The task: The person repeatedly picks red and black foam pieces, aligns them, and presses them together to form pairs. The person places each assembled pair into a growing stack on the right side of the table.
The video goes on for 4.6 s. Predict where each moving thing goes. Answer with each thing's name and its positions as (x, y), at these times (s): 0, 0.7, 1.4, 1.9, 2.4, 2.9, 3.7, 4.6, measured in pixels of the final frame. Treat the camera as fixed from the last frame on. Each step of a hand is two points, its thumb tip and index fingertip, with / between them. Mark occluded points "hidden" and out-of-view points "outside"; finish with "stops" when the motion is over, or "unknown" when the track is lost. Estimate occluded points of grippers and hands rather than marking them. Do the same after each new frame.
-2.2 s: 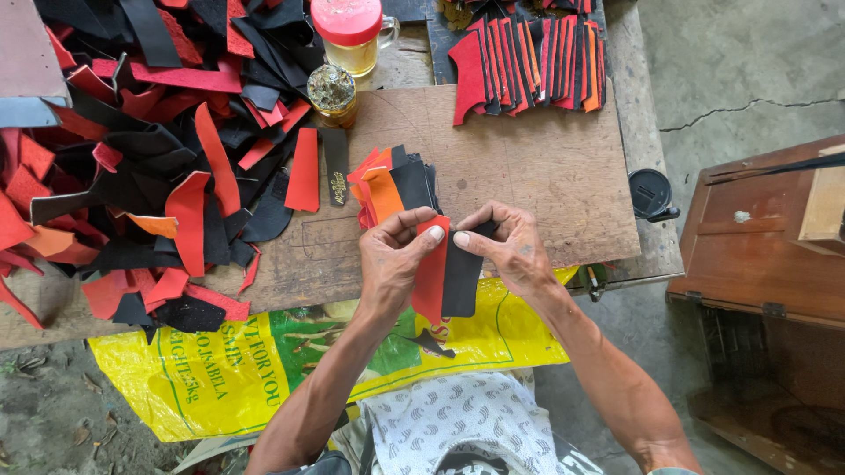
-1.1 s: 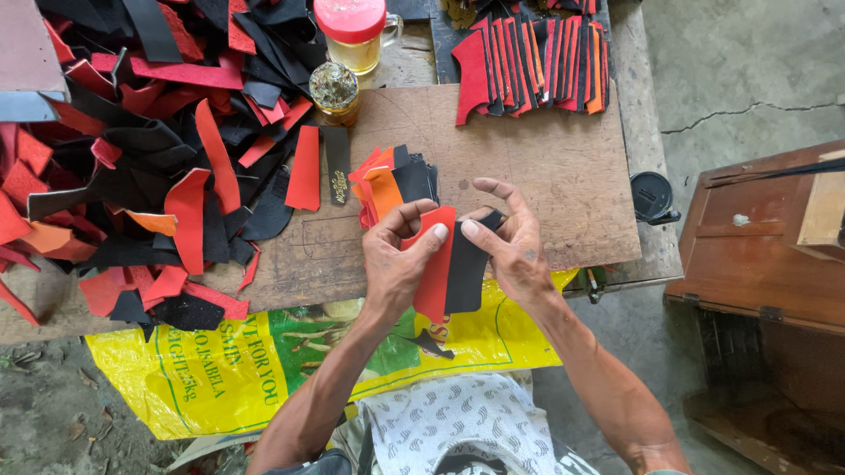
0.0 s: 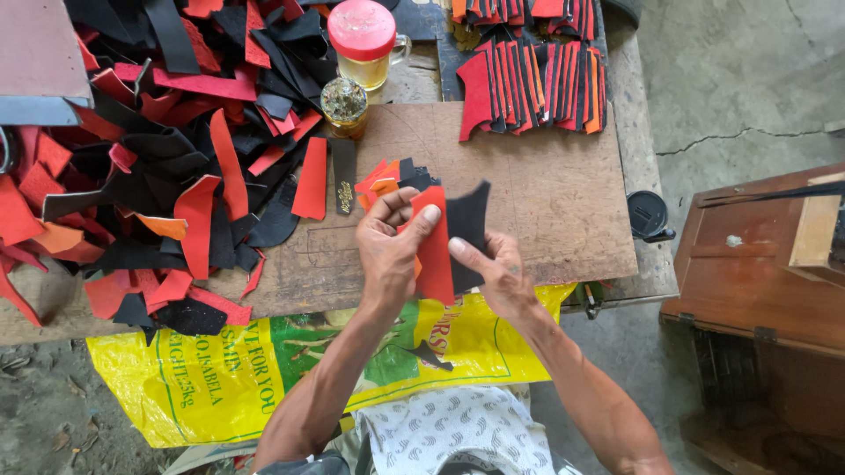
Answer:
bright red foam piece: (432, 248) (418, 229) (384, 193) stops
black foam piece with curved notch: (466, 231) (453, 218) (412, 182) stops
crimson foam piece with curved notch: (474, 94) (474, 94) (474, 94) (487, 81) (477, 135) (463, 213) (439, 245) (436, 214)
narrow black foam strip: hidden hidden hidden hidden (480, 66) (481, 219) (482, 271) (471, 229)
left hand: (432, 209)/(417, 191) (432, 225)/(434, 229) (423, 199)/(409, 153) (492, 143)/(491, 122) (475, 48)/(470, 50) (467, 219)/(467, 193) (411, 219)/(429, 226) (462, 210)/(458, 201)
right hand: (455, 248)/(445, 241) (443, 263)/(443, 270) (529, 205)/(528, 189) (537, 132)/(527, 89) (512, 125)/(505, 115) (492, 241)/(484, 204) (477, 261)/(484, 251) (464, 267)/(469, 231)

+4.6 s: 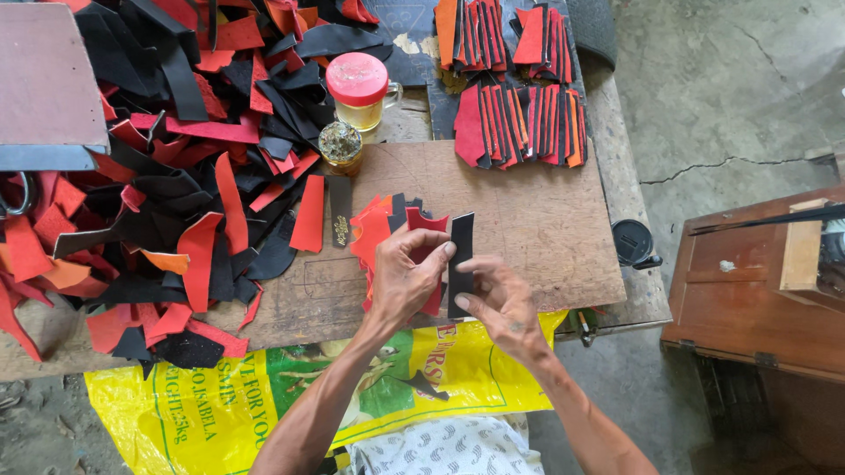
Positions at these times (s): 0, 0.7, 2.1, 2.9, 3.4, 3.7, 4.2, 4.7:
crimson foam piece with curved notch: (426, 251) (414, 239) (434, 230) stops
narrow black foam strip: (461, 264) (475, 245) (471, 231) (470, 232) stops
left hand: (451, 247)/(447, 237) (434, 263)/(432, 258) (448, 286)/(446, 227) (448, 287)/(448, 230) (444, 278)/(444, 227) stops
right hand: (455, 301)/(459, 266) (473, 284)/(475, 230) (466, 279)/(473, 214) (464, 281)/(472, 216) (459, 287)/(455, 243) (456, 286)/(453, 239) (462, 285)/(461, 236) (462, 288)/(461, 238)

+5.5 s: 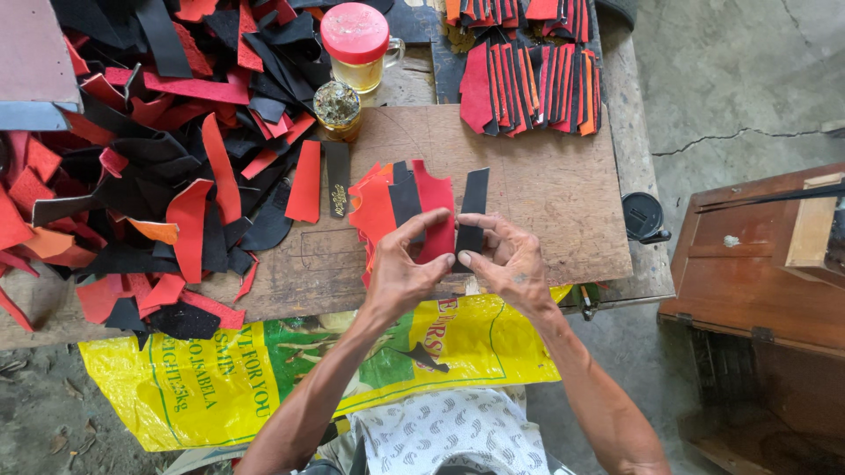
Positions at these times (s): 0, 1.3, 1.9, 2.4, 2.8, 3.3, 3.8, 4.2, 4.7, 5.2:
crimson foam piece with curved notch: (436, 214) (438, 232) (438, 233) (439, 232) (438, 232) (445, 241) (440, 246) stops
narrow black foam strip: (471, 218) (470, 234) (469, 237) (471, 236) (469, 236) (473, 245) (475, 246) (475, 245) (472, 245) (470, 252)

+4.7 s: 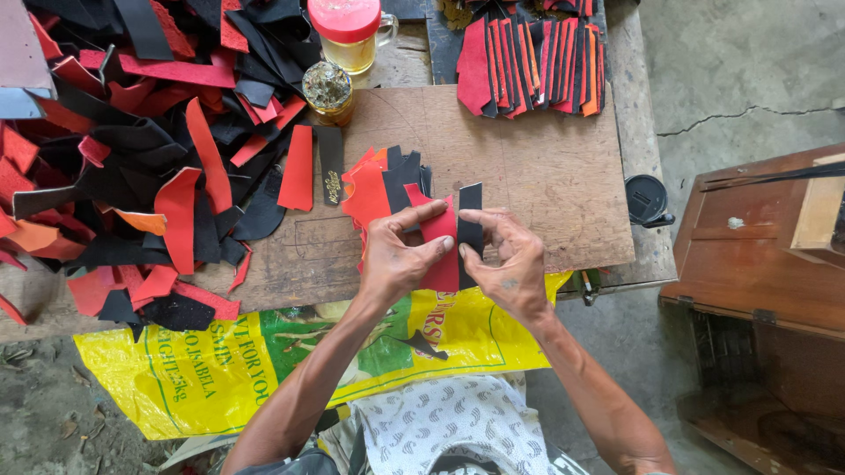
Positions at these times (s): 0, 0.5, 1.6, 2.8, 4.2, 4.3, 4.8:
crimson foam piece with curved notch: (438, 235) (437, 240) (437, 246) (435, 256) (431, 270) (430, 269) (441, 268)
narrow black foam strip: (470, 235) (467, 242) (467, 247) (464, 262) (458, 275) (454, 272) (472, 266)
left hand: (452, 241)/(445, 203) (451, 245)/(446, 209) (453, 247)/(449, 209) (454, 245)/(450, 214) (450, 236)/(450, 223) (451, 235)/(453, 224) (450, 235)/(450, 214)

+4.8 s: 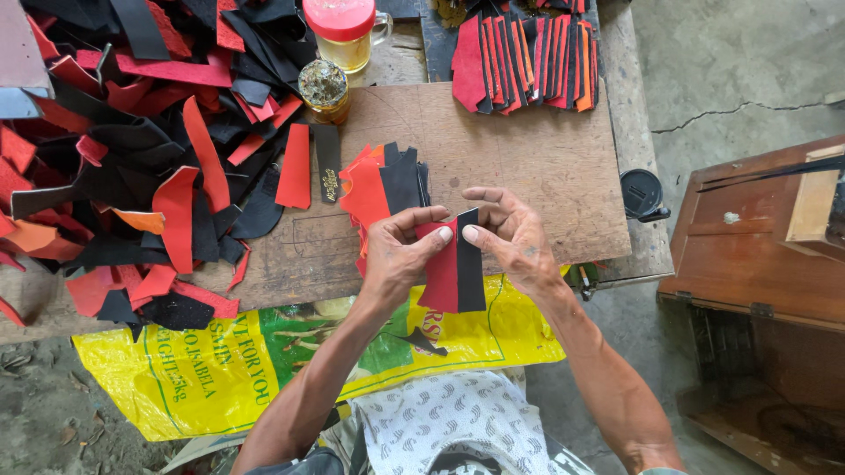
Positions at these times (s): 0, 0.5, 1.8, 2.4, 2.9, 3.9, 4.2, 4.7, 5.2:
crimson foam piece with curved notch: (440, 265) (436, 262) (440, 254) (440, 254) (441, 254) (432, 227) (437, 229) (431, 210) (433, 213)
narrow black foam strip: (470, 263) (466, 260) (471, 253) (471, 259) (470, 249) (463, 223) (467, 223) (462, 206) (464, 208)
left hand: (448, 232)/(447, 211) (449, 234)/(447, 219) (451, 234)/(429, 183) (453, 241)/(434, 190) (448, 227)/(446, 223) (441, 230)/(441, 212) stops
right hand: (467, 234)/(467, 195) (465, 237)/(475, 196) (466, 239)/(473, 191) (465, 245)/(473, 198) (463, 233)/(453, 222) (459, 242)/(449, 237) (462, 243)/(449, 234) (464, 241)/(452, 238) (460, 242)/(447, 230)

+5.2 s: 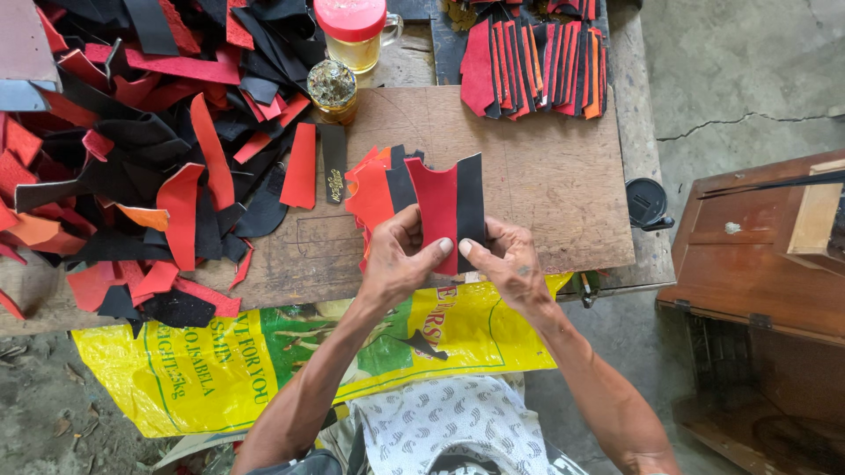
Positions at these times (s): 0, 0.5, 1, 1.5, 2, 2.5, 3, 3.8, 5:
crimson foam piece with curved notch: (437, 215) (436, 214) (433, 217) (415, 234) (401, 228) (409, 243) (389, 234) (384, 275) (384, 275)
narrow black foam strip: (470, 211) (469, 211) (465, 210) (444, 218) (427, 214) (436, 228) stops
crimson angular foam piece: (474, 71) (474, 71) (474, 71) (474, 71) (474, 71) (474, 71) (474, 71) (474, 71) (469, 215)
left hand: (450, 243)/(450, 214) (445, 225)/(449, 224) (446, 228)/(450, 219) (423, 203)/(426, 202) (406, 193)/(406, 194) (423, 212)/(422, 206) (396, 196)/(376, 158) (494, 157)/(495, 125) (486, 186)/(482, 158)
right hand: (464, 245)/(452, 232) (464, 240)/(454, 232) (458, 241)/(449, 228) (445, 255)/(440, 253) (429, 270)/(433, 280) (423, 246)/(414, 243) (437, 255)/(425, 239) (538, 134)/(532, 89) (501, 216)/(510, 152)

